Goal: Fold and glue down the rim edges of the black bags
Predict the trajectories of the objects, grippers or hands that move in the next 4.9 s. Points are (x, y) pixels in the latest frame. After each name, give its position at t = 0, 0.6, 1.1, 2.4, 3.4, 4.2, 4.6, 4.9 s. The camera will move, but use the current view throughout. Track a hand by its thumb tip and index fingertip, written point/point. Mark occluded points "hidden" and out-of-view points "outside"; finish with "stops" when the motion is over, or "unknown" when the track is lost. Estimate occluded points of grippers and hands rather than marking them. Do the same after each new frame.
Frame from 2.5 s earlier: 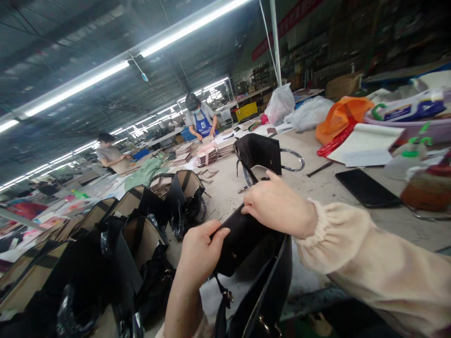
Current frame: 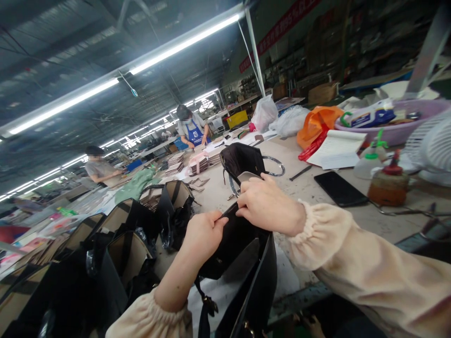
black handbag: (240, 272) (242, 268) (242, 269) (246, 267) (247, 273) (244, 273) (244, 282) (247, 279)
left hand: (223, 220)/(220, 232) (225, 222)/(223, 233) (226, 221)/(221, 233) (236, 208)/(230, 214) (236, 203)/(234, 207) (238, 203)/(234, 209) (221, 228)/(215, 236) unknown
right hand: (237, 211)/(244, 212) (238, 204)/(245, 206) (239, 204)/(246, 206) (276, 202)/(271, 199) (276, 226)/(269, 224) outside/(287, 277) unknown

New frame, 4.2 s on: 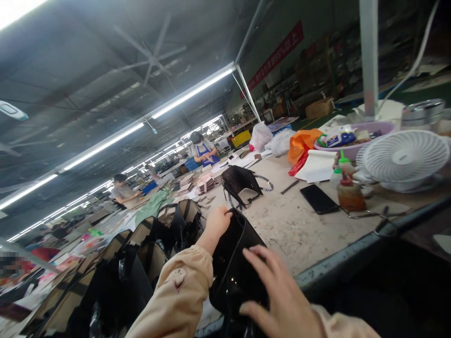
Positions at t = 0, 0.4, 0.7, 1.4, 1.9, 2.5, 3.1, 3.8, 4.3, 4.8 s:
left hand: (230, 214)/(228, 218) (218, 231)/(214, 238) unknown

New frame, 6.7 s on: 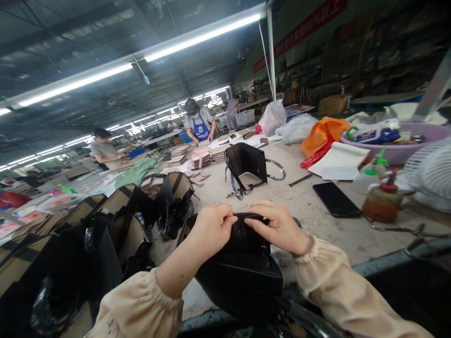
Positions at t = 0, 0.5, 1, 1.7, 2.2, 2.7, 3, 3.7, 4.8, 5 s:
black handbag: (240, 268) (240, 270) (241, 271) (240, 270) (230, 262) (229, 261) (229, 260) (229, 263) stops
left hand: (234, 218)/(231, 225) (235, 216)/(232, 223) (235, 216)/(231, 222) (235, 216)/(232, 222) (220, 219)/(218, 224) (218, 214)/(214, 223) stops
right hand: (249, 221)/(244, 218) (251, 217)/(250, 222) (252, 221)/(249, 221) (250, 221)/(243, 209) (241, 213)/(241, 214) (240, 211)/(243, 213) (240, 209)/(244, 212) (241, 210)/(243, 212) (232, 210)/(240, 215) (228, 216)/(230, 210)

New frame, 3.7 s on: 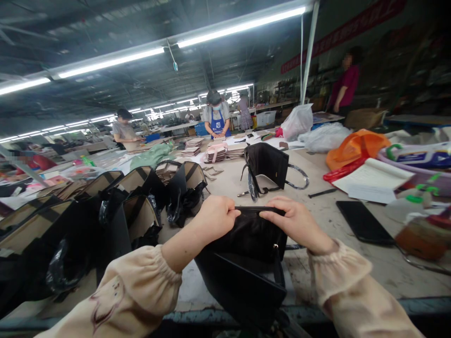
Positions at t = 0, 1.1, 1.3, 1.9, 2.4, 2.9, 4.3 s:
left hand: (239, 211)/(233, 219) (237, 209)/(231, 217) (237, 210)/(232, 218) (227, 211)/(223, 218) stops
right hand: (263, 212)/(265, 215) (254, 211)/(261, 218) (250, 216)/(251, 211) (250, 209)/(249, 213) (250, 210)/(248, 213) (250, 209)/(248, 213) (238, 208)/(240, 205)

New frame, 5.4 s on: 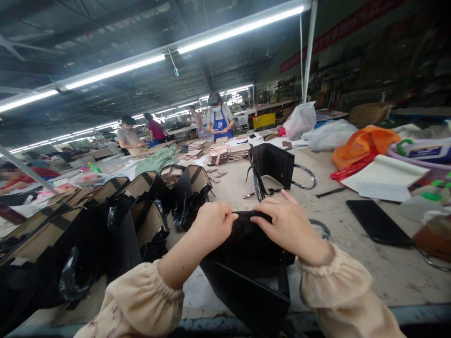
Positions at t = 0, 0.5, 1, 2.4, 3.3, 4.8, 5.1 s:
black handbag: (250, 272) (249, 270) (249, 272) (249, 276) (257, 276) (253, 279) (251, 282)
left hand: (235, 215)/(229, 225) (236, 220)/(234, 228) (231, 216)/(228, 225) (221, 216)/(216, 223) (232, 224)/(227, 224) (225, 225)/(219, 236) (225, 226)/(218, 237)
right hand: (254, 217)/(255, 215) (257, 214)/(257, 215) (251, 217)/(254, 214) (246, 220)/(251, 229) (247, 215)/(250, 223) (244, 227)/(243, 221) (240, 226)/(238, 220)

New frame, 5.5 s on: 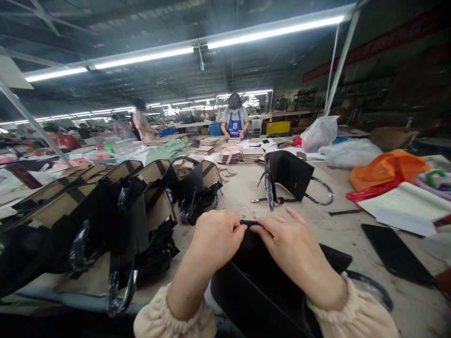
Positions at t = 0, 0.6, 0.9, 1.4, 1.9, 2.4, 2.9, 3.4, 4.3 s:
black handbag: (262, 286) (271, 287) (275, 290) (270, 295) (275, 327) (273, 318) (277, 318) (276, 316) (274, 310)
left hand: (242, 225)/(235, 235) (245, 238)/(240, 218) (240, 243)/(241, 215) (231, 238)/(247, 215) (228, 245)/(237, 231) (243, 241)/(237, 235) (242, 242)/(243, 237) (243, 228)/(239, 234) (244, 227)/(239, 234)
right hand: (257, 227)/(257, 226) (262, 224)/(264, 234) (265, 224)/(266, 234) (266, 217)/(274, 225) (266, 235)/(281, 251) (265, 231)/(278, 250) (267, 232)/(277, 250) (265, 231)/(278, 250) (255, 227)/(270, 239)

